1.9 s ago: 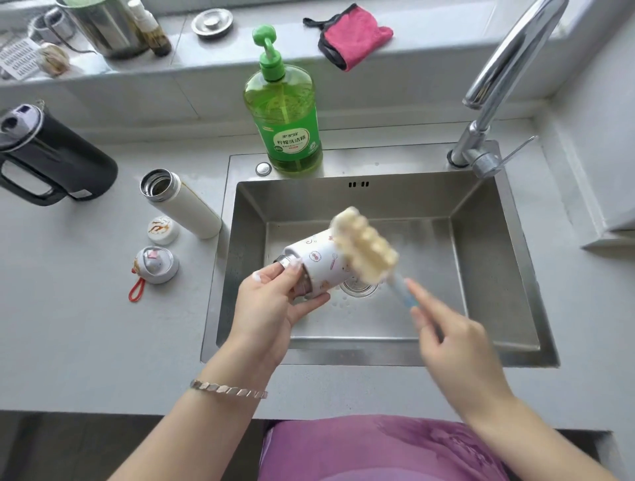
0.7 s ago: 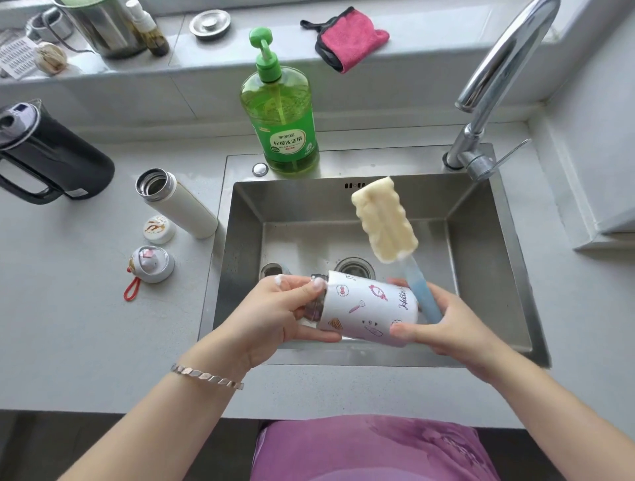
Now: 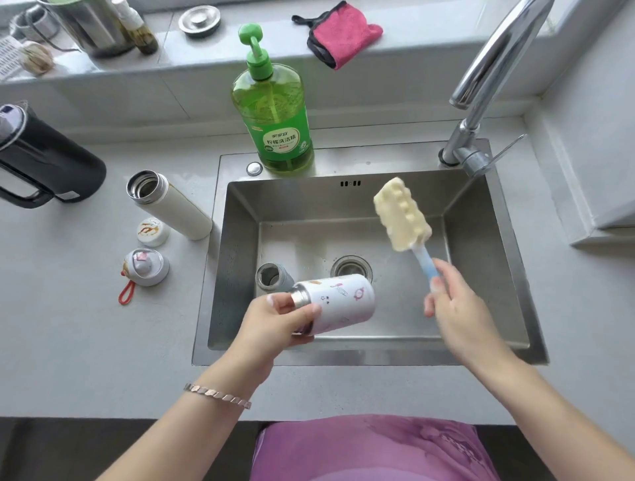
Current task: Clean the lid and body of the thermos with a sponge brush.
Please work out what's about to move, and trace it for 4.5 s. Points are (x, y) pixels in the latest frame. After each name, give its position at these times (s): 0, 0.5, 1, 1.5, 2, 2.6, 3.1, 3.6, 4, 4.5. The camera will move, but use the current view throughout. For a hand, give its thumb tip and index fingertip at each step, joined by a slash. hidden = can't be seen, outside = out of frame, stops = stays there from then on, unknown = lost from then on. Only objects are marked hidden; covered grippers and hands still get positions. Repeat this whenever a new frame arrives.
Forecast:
white cartoon-patterned thermos body: (335, 303) (331, 273) (323, 275) (325, 270) (318, 268) (367, 321) (360, 310) (323, 284) (337, 275) (311, 268)
yellow sponge brush with blue handle: (417, 243) (352, 300) (374, 273) (387, 269) (380, 276) (400, 266) (401, 259) (399, 261) (350, 296) (358, 287)
left hand: (318, 308)/(319, 301) (308, 287)/(315, 276) (312, 290)/(320, 273) (303, 268)/(312, 262) (296, 262)/(295, 267) (333, 298)/(342, 309) (324, 290)/(334, 298) (301, 283)/(307, 279) (317, 284)/(324, 273) (281, 260)/(294, 261)
right hand: (432, 274)/(420, 258) (382, 334)/(362, 299) (400, 308)/(382, 275) (408, 306)/(396, 270) (403, 316)/(390, 276) (395, 322)/(391, 290) (390, 338)/(384, 292) (416, 294)/(401, 259) (383, 323)/(362, 294) (386, 314)/(367, 291)

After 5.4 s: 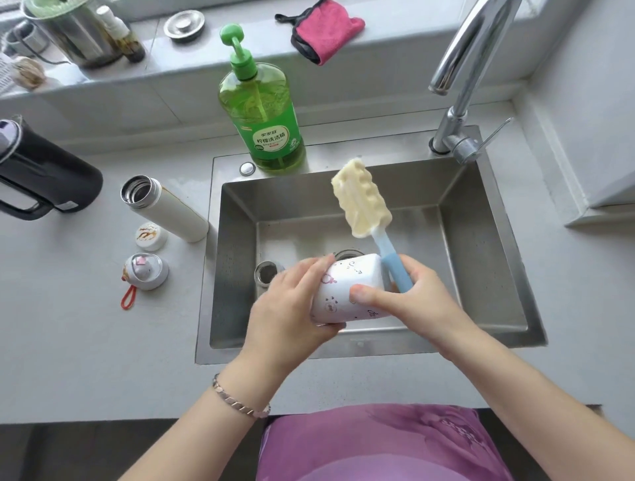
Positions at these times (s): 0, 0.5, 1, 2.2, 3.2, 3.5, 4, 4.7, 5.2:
white cartoon-patterned thermos body: (345, 288) (316, 271) (308, 266) (313, 270) (349, 304) (352, 274) (313, 293) (316, 277) (306, 274)
yellow sponge brush with blue handle: (376, 229) (369, 259) (364, 271) (375, 266) (372, 245) (401, 231) (393, 250) (366, 285) (391, 273)
left hand: (343, 332)/(337, 257) (323, 307)/(297, 253) (321, 300)/(294, 249) (318, 306)/(295, 248) (326, 329)/(340, 257) (326, 275)/(285, 250) (341, 292)/(316, 265) (338, 289)/(322, 247) (322, 301)/(298, 239)
right hand: (349, 285)/(362, 263) (395, 283)/(379, 270) (390, 293)/(370, 280) (401, 290)/(379, 278) (365, 322)/(361, 284) (368, 300)/(375, 271) (416, 277)/(401, 280) (397, 306)/(386, 312) (423, 293)/(406, 300)

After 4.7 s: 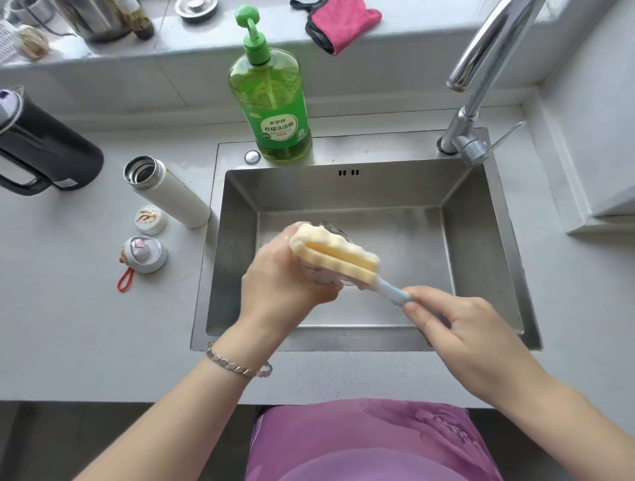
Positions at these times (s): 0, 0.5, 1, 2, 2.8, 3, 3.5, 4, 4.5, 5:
white cartoon-patterned thermos body: (320, 269) (310, 265) (313, 274) (303, 290) (303, 298) (307, 308) (318, 309) (332, 314) (324, 314) (333, 312)
yellow sponge brush with blue handle: (371, 279) (397, 268) (400, 271) (394, 298) (377, 313) (382, 292) (355, 311) (359, 299) (366, 305) (359, 307)
left hand: (342, 282)/(328, 238) (325, 293)/(304, 229) (314, 297)/(308, 238) (306, 316)/(310, 253) (299, 330)/(306, 264) (305, 336)/(311, 272) (325, 338)/(321, 273) (349, 335)/(328, 275) (351, 331)/(322, 275) (361, 339)/(342, 276)
right hand: (402, 302)/(390, 307) (428, 290)/(411, 296) (433, 296)/(414, 296) (436, 297)/(426, 306) (408, 306)/(393, 303) (417, 280)/(406, 289) (387, 323)/(360, 306) (393, 246)/(373, 281) (457, 226)/(413, 275) (411, 276)/(393, 297)

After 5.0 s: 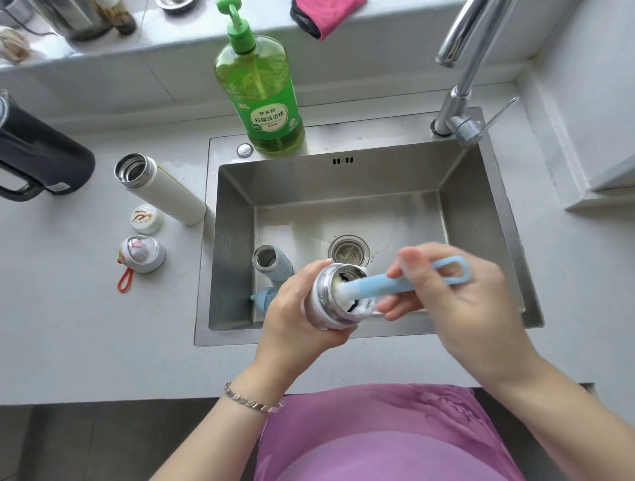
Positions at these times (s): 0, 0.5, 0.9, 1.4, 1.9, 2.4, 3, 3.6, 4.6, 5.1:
white cartoon-patterned thermos body: (332, 299) (333, 309) (333, 309) (340, 306) (328, 299) (315, 299) (321, 295) (325, 291) (310, 282) (303, 244)
yellow sponge brush with blue handle: (355, 290) (351, 294) (348, 302) (356, 285) (351, 281) (350, 292) (357, 291) (348, 284) (333, 275) (399, 224)
left hand: (361, 324)/(340, 262) (355, 345)/(351, 276) (350, 347)/(346, 276) (355, 343)/(347, 272) (347, 336)/(342, 271) (339, 330)/(321, 266) (351, 320)/(325, 256) (349, 312)/(326, 250) (323, 306)/(305, 250) (312, 260)/(298, 224)
right hand: (406, 255)/(389, 278) (383, 275)/(369, 290) (394, 280)/(377, 293) (401, 268)/(386, 280) (387, 269)/(377, 276) (404, 266)/(392, 277) (434, 232)/(411, 269) (388, 250)/(371, 275) (354, 236)/(348, 260) (450, 185)/(436, 201)

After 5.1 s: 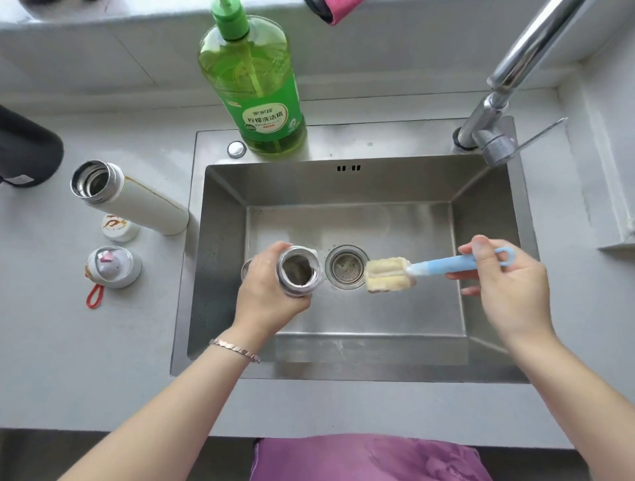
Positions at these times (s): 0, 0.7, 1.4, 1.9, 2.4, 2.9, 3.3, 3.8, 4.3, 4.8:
white cartoon-patterned thermos body: (297, 272) (285, 234) (270, 240) (270, 240) (270, 240) hidden hidden hidden hidden hidden
yellow sponge brush with blue handle: (412, 271) (343, 223) (301, 257) (284, 304) (330, 294) (327, 325) (356, 313) (373, 356) (376, 340) (393, 322)
white domed thermos lid with red strap: (114, 267) (114, 267) (114, 267) (135, 276) (247, 284) (265, 295) (280, 294) (282, 319) (291, 312) (294, 319)
left hand: (307, 294)/(292, 250) (287, 242)/(281, 219) (146, 275)/(110, 248) (153, 282)/(129, 257) (280, 308)/(244, 264) (311, 317)/(280, 261) (322, 337)/(281, 261) (324, 352)/(290, 280) (327, 349)/(287, 272) (325, 357)/(291, 273)
right hand: (479, 233)/(461, 250) (375, 204)/(365, 211) (349, 270)/(336, 265) (344, 331)/(318, 311) (365, 338)/(352, 328) (367, 367)/(344, 352) (386, 367)/(367, 344) (415, 401)/(377, 358) (396, 382)/(376, 360) (404, 363)/(387, 335)

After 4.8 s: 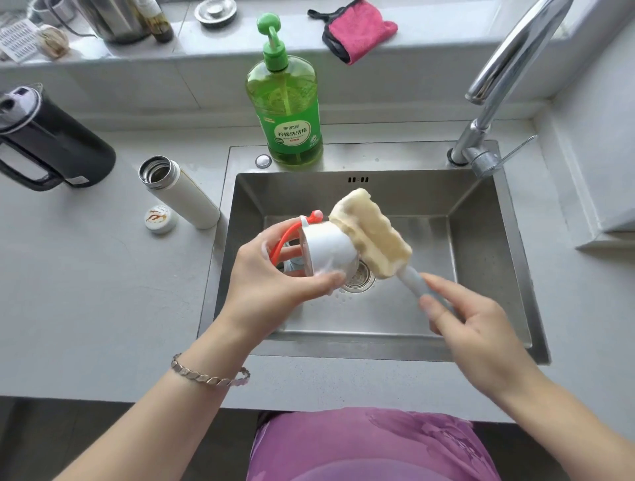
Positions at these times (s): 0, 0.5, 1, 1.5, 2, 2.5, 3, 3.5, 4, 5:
yellow sponge brush with blue handle: (400, 266) (406, 270) (396, 262) (401, 276) (435, 276) (401, 291) (398, 297) (402, 290) (402, 292) (385, 285)
white domed thermos lid with red strap: (327, 250) (328, 254) (333, 248) (331, 254) (328, 261) (330, 261) (330, 270) (336, 269) (331, 271) (324, 282)
left hand: (349, 283)/(325, 219) (351, 282)/(325, 224) (348, 279)/(327, 221) (347, 294)/(325, 230) (352, 277)/(320, 234) (352, 293)/(323, 237) (348, 305)/(335, 246) (352, 303)/(328, 247) (340, 298)/(316, 245) (339, 324)/(315, 256)
right hand: (409, 296)/(396, 278) (422, 295)/(411, 276) (405, 289)/(396, 280) (413, 304)/(392, 285) (454, 299)/(434, 284) (416, 307)/(395, 295) (413, 318)/(393, 299) (420, 309)/(404, 287) (422, 309)/(403, 290) (404, 305)/(384, 277)

